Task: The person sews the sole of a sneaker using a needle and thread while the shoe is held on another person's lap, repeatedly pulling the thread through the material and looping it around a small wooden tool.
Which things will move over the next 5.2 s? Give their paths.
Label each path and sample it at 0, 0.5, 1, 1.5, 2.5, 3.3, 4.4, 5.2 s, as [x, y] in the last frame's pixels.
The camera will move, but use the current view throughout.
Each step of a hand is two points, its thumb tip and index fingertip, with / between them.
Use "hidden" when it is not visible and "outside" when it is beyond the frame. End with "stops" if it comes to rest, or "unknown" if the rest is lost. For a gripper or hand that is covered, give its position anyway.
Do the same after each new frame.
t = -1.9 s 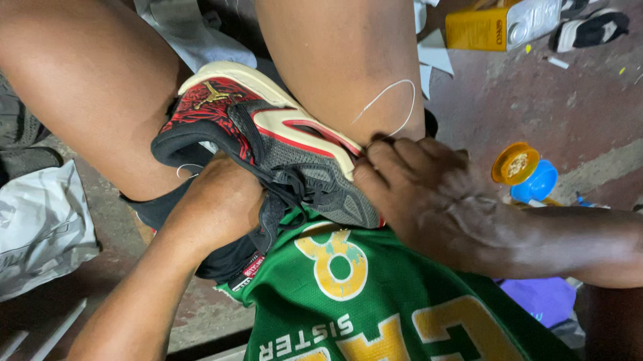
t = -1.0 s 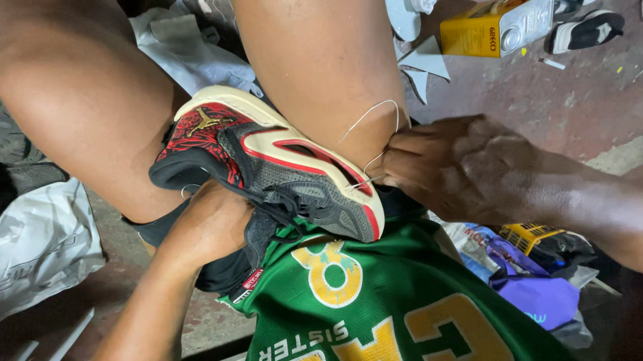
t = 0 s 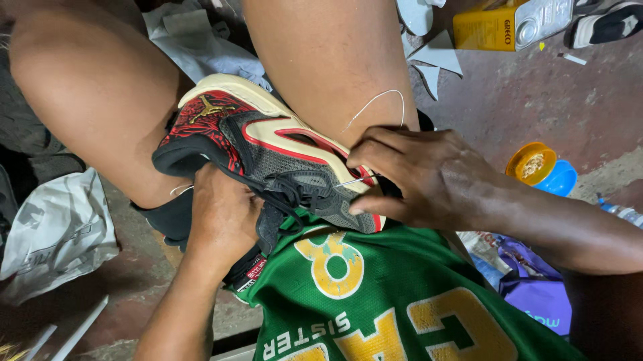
red, black and cream sneaker: [269, 156] [274, 162] [263, 178] [201, 160] [222, 159] [250, 128] [232, 146] [216, 138]
wooden-handled needle awl: [370, 178] [369, 178] [444, 64] [424, 47] [394, 21] [394, 21] [394, 21] hidden
small yellowish-handled hook awl: hidden hidden outside outside outside [471, 91] [355, 195] hidden
left hand: [261, 195]/[261, 178] [255, 220]/[279, 167] [270, 227]/[270, 181] [169, 162]/[162, 132] [254, 167]/[238, 144] [309, 166]/[294, 134] [306, 175]/[292, 153] [304, 184]/[292, 165]
right hand: [357, 209]/[360, 163] [401, 201]/[363, 153] [435, 25]/[433, 37] [394, 65]/[392, 60] outside [488, 43]/[482, 53] [373, 204]/[343, 173] [346, 216]/[337, 186]

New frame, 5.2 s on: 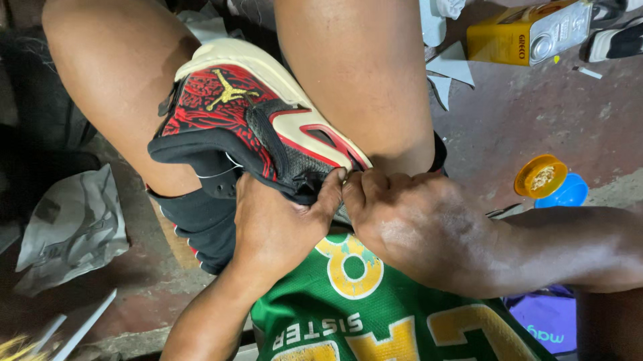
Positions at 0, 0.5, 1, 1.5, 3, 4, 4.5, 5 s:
red, black and cream sneaker: [256, 130] [258, 134] [301, 163] [303, 160] [336, 145] [352, 137] [362, 133] [363, 126]
white sewing thread: [229, 160] [229, 160] [198, 197] [286, 221] [233, 178] hidden hidden [420, 104]
left hand: [338, 179]/[327, 160] [338, 185]/[321, 154] [96, 227]/[94, 222] [254, 239]/[254, 231] [334, 165]/[344, 140] [338, 148]/[339, 134] [349, 142]/[355, 121] [349, 138]/[350, 121]
right hand: [377, 213]/[369, 183] [385, 201]/[360, 174] [427, 191]/[403, 177] [418, 192]/[410, 181] [409, 192]/[396, 175] [409, 157]/[398, 144] [418, 106]/[432, 101] [425, 98]/[422, 89]

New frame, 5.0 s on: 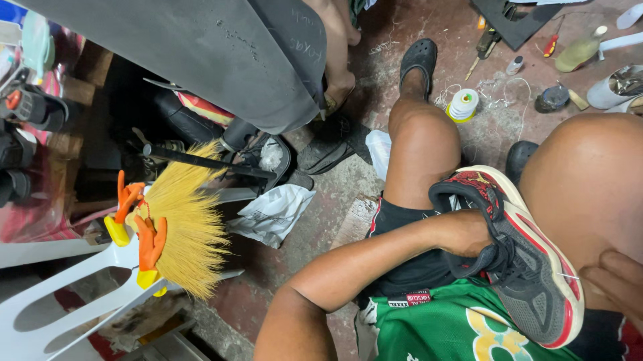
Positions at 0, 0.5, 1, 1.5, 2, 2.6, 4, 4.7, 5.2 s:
red, black and cream sneaker: [512, 253] [524, 246] [531, 240] [533, 242] [533, 247] [527, 251] [532, 241] [526, 256] [508, 276]
white sewing thread: [571, 276] hidden hidden hidden [609, 285] hidden hidden hidden hidden
left hand: [495, 253]/[502, 244] [508, 249]/[517, 240] [519, 241]/[524, 234] [522, 247]/[523, 239] [513, 249]/[521, 241] [508, 251]/[512, 244] [518, 241]/[515, 235] [509, 257]/[501, 251] [473, 273]/[470, 269]
right hand: [572, 283]/[571, 275] [589, 293]/[584, 266] [583, 273]/[587, 262] [577, 278]/[583, 264] [587, 292]/[593, 278] [577, 290]/[576, 278] [579, 273]/[577, 264] [553, 284]/[549, 278] [553, 261]/[548, 256]

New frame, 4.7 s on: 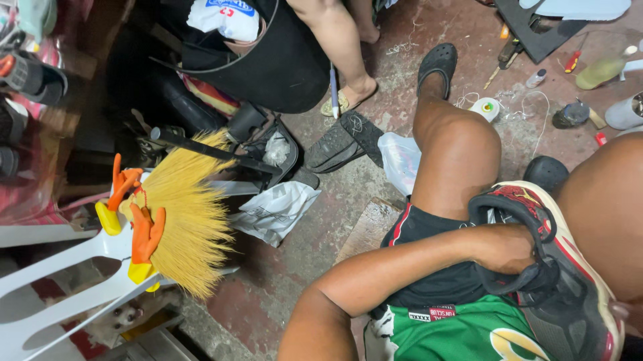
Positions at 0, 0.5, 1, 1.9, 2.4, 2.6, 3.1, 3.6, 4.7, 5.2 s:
red, black and cream sneaker: [553, 271] [533, 290] [545, 228] [545, 228] [545, 228] [543, 222] [552, 221] [563, 220] [516, 235] [511, 233]
small yellowish-handled hook awl: hidden hidden [634, 326] [592, 333] [625, 330] outside hidden hidden [599, 327] [597, 323]
white sewing thread: hidden hidden [595, 299] [580, 302] [575, 281] [579, 300] [619, 278] outside [623, 285] [454, 226]
left hand: [534, 270]/[525, 263] [495, 284]/[492, 279] [606, 293]/[615, 271] [580, 279]/[604, 276] [568, 288]/[608, 262] [571, 324]/[620, 275] [581, 345]/[635, 251] [609, 337]/outside [460, 235]/[434, 232] [435, 196]/[448, 196]
right hand: [580, 303]/[576, 295] [587, 278]/[579, 273] [629, 323]/[631, 334] [588, 332]/[589, 323] [596, 334]/[592, 320] [619, 337]/[617, 330] outside outside [548, 307]/[581, 284] [550, 307]/[579, 286]

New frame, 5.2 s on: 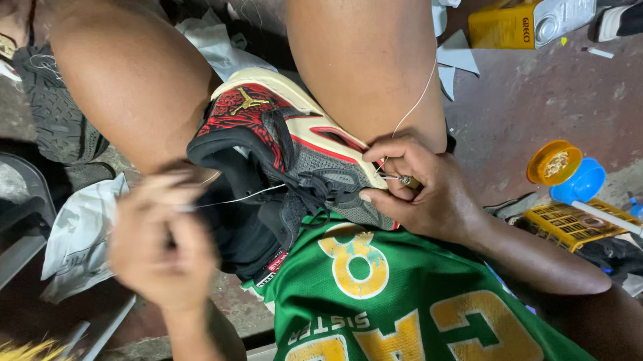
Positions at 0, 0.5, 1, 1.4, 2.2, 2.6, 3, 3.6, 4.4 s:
red, black and cream sneaker: [291, 155] [288, 158] [288, 156] [283, 154] [292, 148] [297, 155] [294, 152] [292, 151] [278, 143]
small yellowish-handled hook awl: [405, 180] [438, 191] [411, 179] hidden hidden [415, 178] [400, 183] hidden hidden
white sewing thread: [241, 199] [402, 114] [417, 107] [399, 117] [407, 144] [383, 156] stops
left hand: [184, 201]/[194, 190] [279, 196]/[277, 180] [269, 196]/[269, 178] [281, 198]/[291, 168] [309, 213]/[312, 157] [334, 175]/[337, 161] [333, 173]/[334, 160] [337, 176]/[337, 159] [335, 183]/[332, 163]
right hand: [369, 194]/[374, 157] [420, 215]/[402, 141] [398, 190]/[408, 181] [363, 176]/[374, 185] [432, 118]/[408, 122] [422, 185]/[406, 165] [415, 194]/[390, 169] [416, 201]/[385, 166] [394, 200]/[371, 168]

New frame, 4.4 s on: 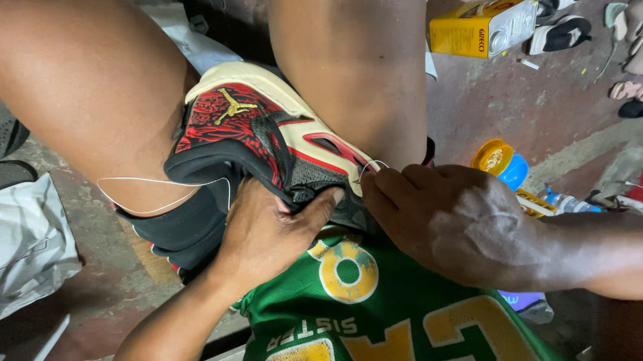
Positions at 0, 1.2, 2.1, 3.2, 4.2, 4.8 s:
red, black and cream sneaker: [266, 148] [275, 152] [304, 164] [315, 154] [301, 168] [307, 161]
small yellowish-handled hook awl: hidden hidden [427, 188] [448, 172] [442, 178] [419, 187]
white sewing thread: [166, 182] [166, 182] [206, 192] [262, 209] [217, 227] [265, 226]
left hand: [336, 196]/[332, 174] [332, 192]/[330, 164] [145, 234]/[152, 220] [251, 249]/[234, 231] [129, 238]/[110, 247] [260, 227]/[254, 236]
right hand: [397, 214]/[374, 180] [373, 201]/[371, 181] [415, 191]/[410, 182] [440, 186]/[426, 169] [420, 189]/[412, 175] [413, 194]/[415, 182]

